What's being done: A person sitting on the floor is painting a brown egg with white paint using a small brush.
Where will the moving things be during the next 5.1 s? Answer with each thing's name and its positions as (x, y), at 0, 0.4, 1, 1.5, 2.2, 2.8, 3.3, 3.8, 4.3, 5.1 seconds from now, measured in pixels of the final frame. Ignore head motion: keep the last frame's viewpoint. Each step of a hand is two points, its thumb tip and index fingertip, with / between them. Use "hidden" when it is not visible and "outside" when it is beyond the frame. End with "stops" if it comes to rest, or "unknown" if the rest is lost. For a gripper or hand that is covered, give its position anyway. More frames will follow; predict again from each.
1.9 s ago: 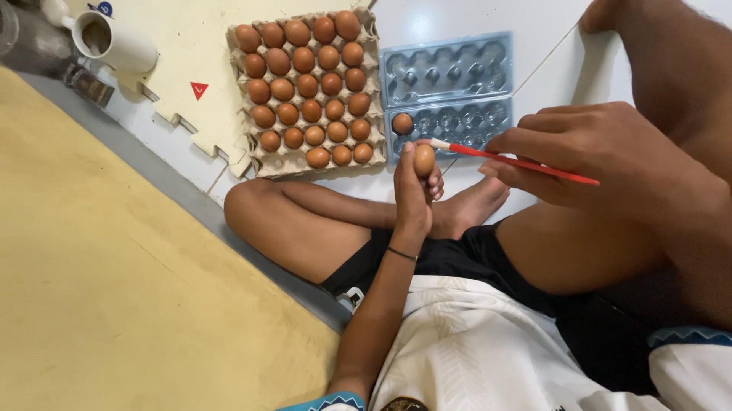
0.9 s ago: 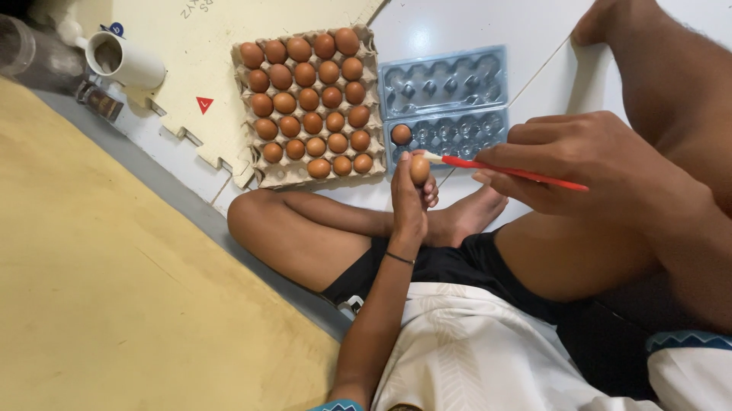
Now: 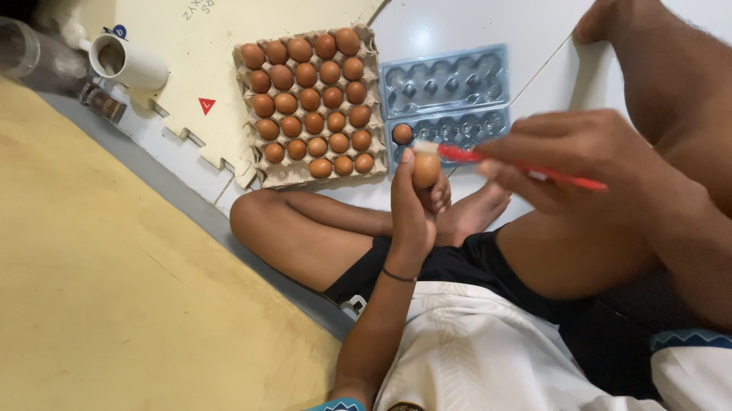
brown egg: (426, 170) (424, 174) (423, 177) (401, 174) (333, 269) (309, 341) (301, 324) (274, 320) (281, 316) (261, 344)
red brush with white bristles: (510, 167) (519, 153) (509, 159) (494, 200) (441, 326) (457, 343) (407, 342) (406, 351) (384, 298) (397, 382)
left hand: (404, 153)/(434, 151) (400, 159)/(432, 152) (399, 161)/(434, 156) (371, 166)/(406, 152) (303, 271)/(329, 236) (266, 345)/(304, 291) (257, 327)/(289, 279) (232, 327)/(263, 282) (236, 323)/(262, 279) (215, 354)/(252, 306)
right hand: (494, 171)/(491, 162) (499, 169)/(492, 159) (496, 170)/(484, 159) (482, 211)/(468, 204) (422, 332)/(394, 326) (407, 348)/(381, 322) (385, 363)/(351, 326) (343, 358)/(319, 343) (322, 312)/(307, 299) (341, 404)/(317, 393)

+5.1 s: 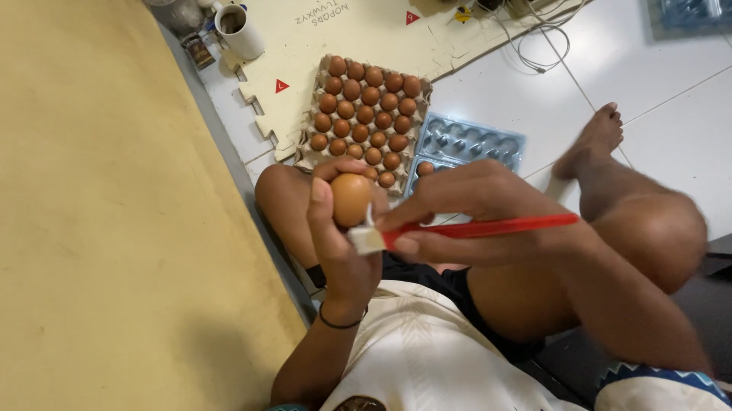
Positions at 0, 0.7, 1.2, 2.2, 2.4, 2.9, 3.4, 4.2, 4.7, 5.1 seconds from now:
brown egg: (351, 200) (323, 198) (330, 204) (339, 204) (354, 206) (364, 205) (367, 198) (359, 194) (349, 195) (356, 189)
red brush with white bristles: (464, 231) (429, 154) (453, 162) (456, 195) (480, 169) (466, 166) (458, 201) (453, 195) (448, 199) (452, 185)
left hand: (319, 190)/(357, 170) (288, 184)/(324, 167) (295, 191)/(332, 172) (307, 190)/(343, 170) (320, 190)/(356, 173) (333, 186)/(370, 169) (334, 188)/(371, 173) (328, 181)/(365, 170) stops
right hand: (408, 247)/(397, 229) (384, 177)/(372, 179) (392, 175)/(390, 161) (399, 208)/(412, 213) (416, 197)/(420, 198) (404, 189)/(411, 196) (402, 218)/(412, 218) (395, 209)/(409, 213) (395, 217)/(409, 220) (396, 209)/(403, 203)

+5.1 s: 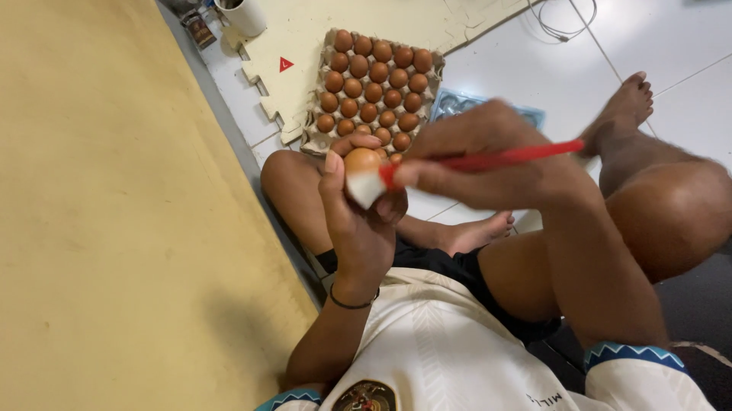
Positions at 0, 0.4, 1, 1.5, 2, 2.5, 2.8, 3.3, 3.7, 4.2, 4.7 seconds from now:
brown egg: (363, 169) (355, 174) (359, 170) (347, 177) (356, 173) (354, 181) (355, 177) (364, 175) (371, 169) (367, 173) (365, 172)
red brush with white bristles: (467, 164) (477, 157) (462, 162) (466, 161) (460, 175) (468, 148) (469, 161) (468, 150) (465, 177) (474, 141) (462, 160)
left hand: (329, 161)/(370, 145) (323, 158)/(364, 142) (326, 156)/(365, 139) (314, 163)/(352, 146) (321, 162)/(359, 146) (318, 165)/(363, 150) (321, 162)/(360, 148) (331, 159)/(367, 143) (336, 154)/(369, 134) (335, 155)/(368, 144) (333, 154)/(368, 142)
right hand: (406, 190)/(413, 184) (411, 182)/(416, 183) (401, 185)/(423, 188) (405, 187)/(421, 188) (403, 194)/(417, 192) (404, 159)/(420, 160) (409, 175)/(424, 173) (409, 162)/(417, 161) (405, 195)/(414, 196) (412, 147)/(421, 145) (403, 172)/(409, 172)

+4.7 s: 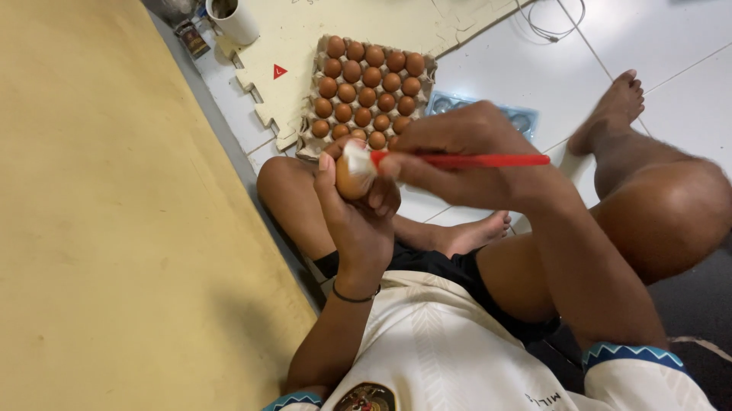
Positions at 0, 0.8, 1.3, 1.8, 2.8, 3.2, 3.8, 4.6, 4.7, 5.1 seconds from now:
brown egg: (353, 176) (356, 172) (361, 164) (362, 168) (359, 170) (359, 169) (365, 166) (356, 167) stops
red brush with white bristles: (447, 161) (437, 187) (430, 181) (418, 193) (418, 199) (416, 196) (414, 200) (410, 204) (413, 201) (404, 205)
left hand: (321, 159)/(356, 145) (324, 160)/(357, 147) (330, 156)/(361, 145) (334, 157)/(365, 147) (330, 158)/(363, 150) (330, 157)/(362, 147) (337, 155)/(369, 143) (328, 155)/(360, 144) stops
right hand: (389, 175)/(396, 175) (382, 202)/(396, 199) (386, 196)/(393, 193) (378, 205)/(393, 203) (373, 212)/(399, 212) (374, 209)/(394, 207) (380, 204)/(397, 198) (377, 205)/(391, 199) (376, 197)/(395, 195) (374, 205)/(396, 201)

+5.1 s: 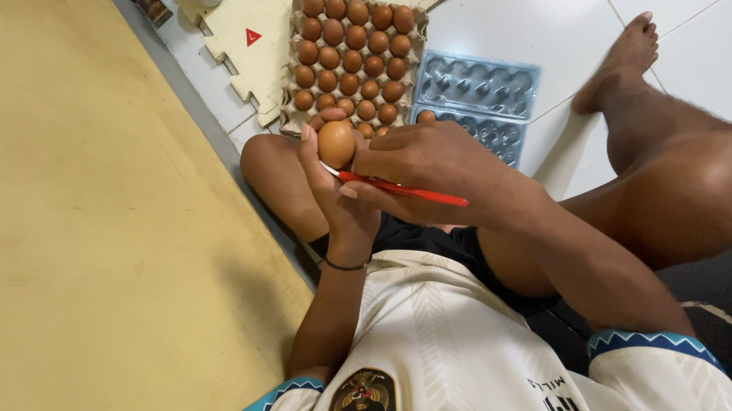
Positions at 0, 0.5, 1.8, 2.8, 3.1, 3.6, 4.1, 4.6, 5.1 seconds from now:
brown egg: (336, 144) (341, 141) (324, 155) (323, 155) (323, 153) (330, 154) (333, 151) (336, 148) (346, 152)
red brush with white bristles: (393, 187) (393, 191) (410, 180) (404, 194) (412, 187) (421, 170) (401, 197) (400, 193) (414, 198)
left hand: (305, 131)/(340, 123) (310, 130)/(345, 118) (287, 146)/(321, 129) (287, 146)/(320, 129) (287, 144)/(320, 128) (294, 145)/(325, 127) (300, 143)/(334, 124) (305, 138)/(339, 124) (316, 141)/(346, 126)
right hand: (360, 189)/(384, 184) (361, 192)/(379, 179) (358, 185)/(366, 178) (358, 199)/(374, 195) (365, 194)/(373, 188) (365, 173)/(372, 165) (367, 197)/(373, 192) (361, 196)/(376, 187) (368, 197)/(378, 192)

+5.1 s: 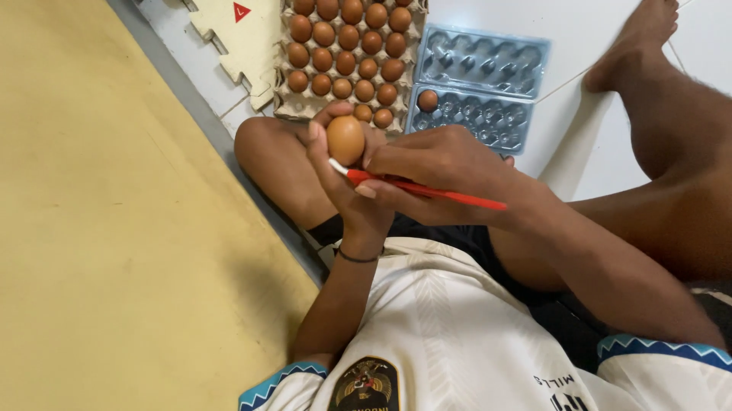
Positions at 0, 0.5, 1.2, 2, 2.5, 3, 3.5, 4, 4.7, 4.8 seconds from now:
brown egg: (345, 139) (332, 145) (335, 146) (334, 141) (359, 132) (377, 120) (363, 127) (329, 146) (341, 119) (354, 114)
red brush with white bristles: (417, 190) (425, 189) (421, 195) (421, 181) (418, 189) (414, 190) (418, 184) (419, 172) (439, 141) (449, 130)
left hand: (313, 128)/(345, 111) (294, 137)/(328, 119) (299, 135)/(333, 118) (298, 132)/(337, 113) (325, 119)/(362, 104) (355, 105)/(380, 98) (330, 111)/(364, 101) (280, 129)/(316, 104) (303, 102)/(338, 82) (319, 97)/(353, 79)
right hand: (369, 189)/(380, 183) (371, 189)/(380, 183) (374, 191)/(380, 184) (373, 185)/(377, 173) (370, 188)/(382, 176) (387, 191)/(390, 176) (387, 178)/(385, 158) (384, 168)/(390, 162) (407, 130)/(419, 132) (417, 119)/(427, 116)

